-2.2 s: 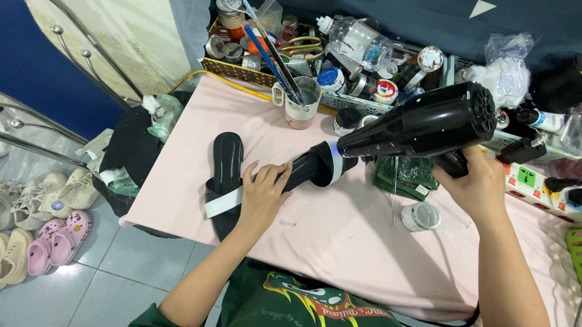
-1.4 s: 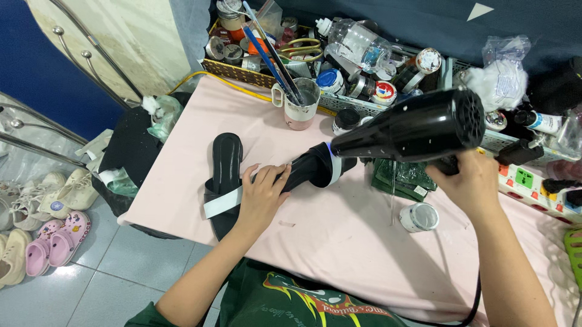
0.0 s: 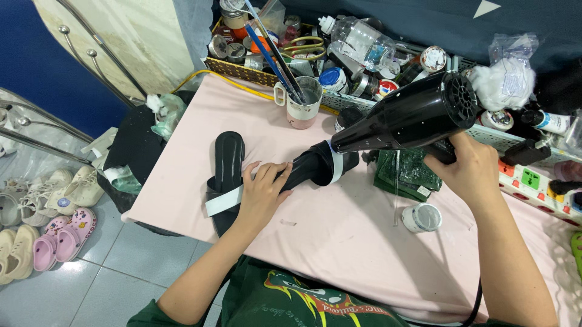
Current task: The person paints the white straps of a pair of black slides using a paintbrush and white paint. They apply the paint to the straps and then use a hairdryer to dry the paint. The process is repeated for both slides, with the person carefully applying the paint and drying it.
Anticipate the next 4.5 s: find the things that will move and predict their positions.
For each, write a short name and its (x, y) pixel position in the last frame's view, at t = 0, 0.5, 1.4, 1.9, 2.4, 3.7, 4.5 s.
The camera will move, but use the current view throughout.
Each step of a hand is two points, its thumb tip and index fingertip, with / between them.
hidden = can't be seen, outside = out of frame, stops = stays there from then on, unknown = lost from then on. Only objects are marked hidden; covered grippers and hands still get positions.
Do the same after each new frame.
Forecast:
black hair dryer: (418, 114) (420, 130) (403, 193) (415, 172) (411, 172) (427, 122) (421, 146)
left hand: (289, 194)/(289, 165) (288, 193)/(287, 162) (285, 179)/(280, 160) (286, 180)/(281, 159) (287, 180)/(282, 160) (286, 191)/(286, 164) (287, 189)/(286, 158)
right hand: (428, 156)/(441, 132) (432, 170)/(444, 151) (429, 197)/(431, 189) (418, 189)/(429, 168) (416, 189)/(425, 171) (430, 160)/(443, 142) (425, 177)/(438, 166)

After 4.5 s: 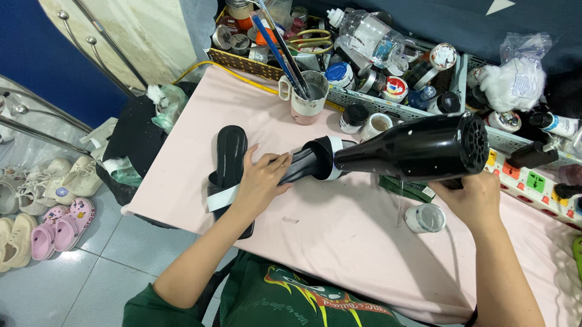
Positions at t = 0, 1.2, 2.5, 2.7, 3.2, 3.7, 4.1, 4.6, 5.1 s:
black hair dryer: (427, 148) (428, 163) (440, 127) (440, 129) (419, 159) (409, 194) (539, 141) (512, 192) (510, 202)
black slide with white strap: (306, 163) (304, 162) (310, 170) (309, 165) (303, 164) (305, 158) (304, 163) (303, 167) (319, 147)
left hand: (289, 187)/(288, 157) (286, 183)/(285, 160) (289, 193)/(291, 169) (287, 191)/(289, 162) (285, 184)/(284, 162) (286, 177)/(283, 160) (283, 184)/(283, 161) (325, 149)/(324, 160) (316, 145)/(318, 135)
right hand: (430, 180)/(445, 169) (424, 185)/(439, 170) (441, 167)/(456, 152) (440, 168)/(457, 154) (421, 185)/(435, 172) (431, 198)/(434, 191) (515, 188)/(533, 188) (489, 222)/(506, 223) (398, 194)/(404, 183)

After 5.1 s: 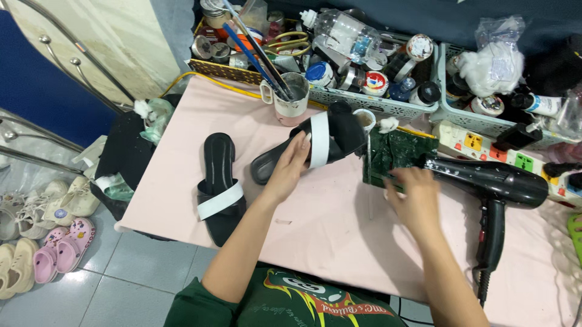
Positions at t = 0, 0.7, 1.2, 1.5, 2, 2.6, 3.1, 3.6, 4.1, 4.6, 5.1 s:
black slide with white strap: (307, 145) (351, 153) (353, 175) (347, 183) (340, 187) (359, 171) stops
clear-handled paintbrush: (369, 174) (403, 194) (558, 229) (551, 215) (546, 215) outside (549, 225) (465, 183) (469, 133) (466, 137) (465, 168)
small open jar of white paint: (417, 209) (417, 209) (417, 209) (417, 209) (417, 209) (397, 215) (371, 191) (363, 184) (355, 177) (339, 168) (288, 150)
left hand: (302, 143)/(305, 134) (320, 173)/(333, 131) (309, 159)/(332, 144) (301, 169)/(324, 159) (286, 191)/(310, 188) (390, 229)/(401, 181) (375, 209)/(373, 162) (368, 200)/(363, 158) (358, 193)/(349, 151) (334, 186)/(330, 144) (300, 165)/(264, 141)
right hand: (388, 185)/(394, 174) (409, 186)/(406, 177) (522, 229)/(510, 221) (483, 223)/(483, 222) (488, 221)/(475, 220) (399, 236)/(451, 230) (483, 251)/(490, 248) (392, 209)/(403, 206) (455, 189)/(444, 200) (442, 196)/(434, 203) (474, 190)/(459, 202)

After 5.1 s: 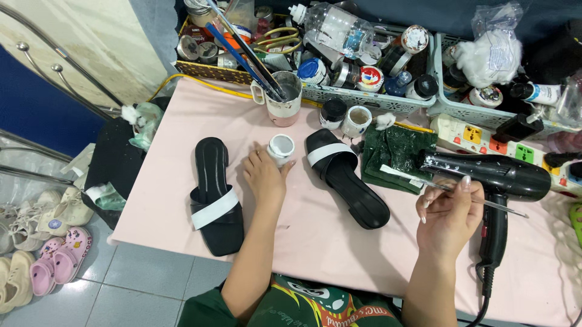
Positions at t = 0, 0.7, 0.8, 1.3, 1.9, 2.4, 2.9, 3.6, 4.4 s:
black slide with white strap: (346, 180) (349, 184) (353, 187) (353, 161) (349, 152) (324, 150) (322, 150) (318, 148) (320, 155)
clear-handled paintbrush: (453, 191) (478, 207) (485, 211) (511, 230) (473, 262) (423, 237) (414, 232) (426, 238) (432, 228)
left hand: (293, 164)/(255, 142) (338, 111)/(332, 148) (334, 112)/(345, 151) (324, 194)/(337, 175) (331, 260)/(335, 209) (319, 255)/(321, 200) (319, 250)/(320, 197) (320, 243)/(316, 189) (319, 246)/(318, 193)
right hand: (469, 183)/(454, 196) (496, 202)/(480, 210) (504, 206)/(487, 214) (534, 240)/(520, 238) (467, 253)/(477, 259) (421, 224)/(443, 230) (403, 214)/(420, 220) (408, 212)/(422, 221) (406, 207)/(421, 210)

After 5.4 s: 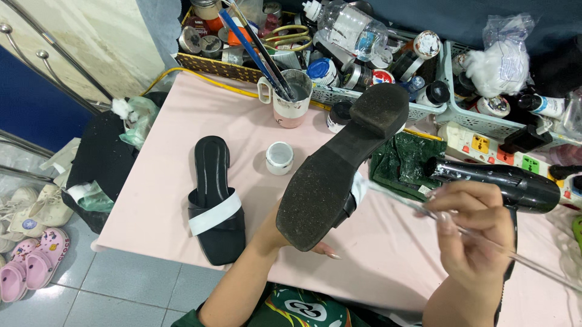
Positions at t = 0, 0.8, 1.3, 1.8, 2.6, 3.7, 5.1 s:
clear-handled paintbrush: (473, 236) (474, 244) (465, 237) (471, 243) (459, 243) (448, 273) (478, 198)
left hand: (328, 258)/(328, 204) (329, 256)/(327, 203) (329, 258)/(328, 206) (328, 257)/(327, 207) (326, 258)/(323, 215) (311, 256)/(324, 205) (321, 298)/(328, 238)
right hand: (438, 211)/(454, 217) (431, 213)/(447, 219) (434, 212)/(450, 216) (432, 212)/(450, 219) (428, 213)/(438, 221) (410, 226)/(426, 236) (472, 187)/(473, 202)

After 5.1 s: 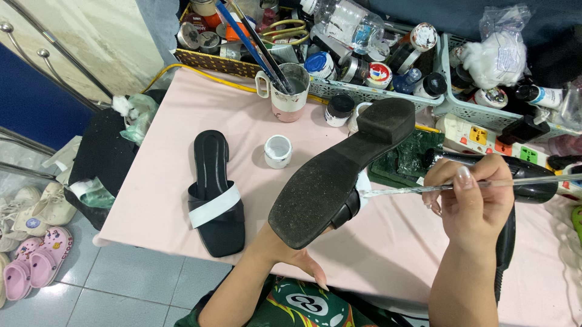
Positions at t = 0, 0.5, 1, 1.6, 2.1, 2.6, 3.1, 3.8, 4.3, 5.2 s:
black slide with white strap: (340, 170) (341, 172) (338, 166) (337, 164) (331, 159) (325, 156) (264, 135) (282, 135) (322, 145) (314, 143)
clear-handled paintbrush: (473, 184) (475, 182) (472, 213) (467, 238) (424, 258) (411, 260) (369, 156) (351, 123) (431, 178) (410, 163)
left hand: (322, 288)/(328, 229) (319, 288)/(327, 230) (300, 275)/(325, 212) (299, 267)/(328, 208) (306, 262)/(324, 201) (305, 252)/(322, 193) (265, 237)/(264, 173) (283, 245)/(283, 183) (299, 262)/(307, 201) (303, 260)/(309, 195)
right hand: (467, 173)/(469, 189) (468, 168)/(471, 187) (469, 197)/(473, 206) (466, 214)/(471, 225) (423, 234)/(436, 244) (410, 239)/(424, 242) (347, 153)/(354, 151) (335, 127)/(340, 125) (446, 162)/(456, 163) (418, 143)/(430, 149)

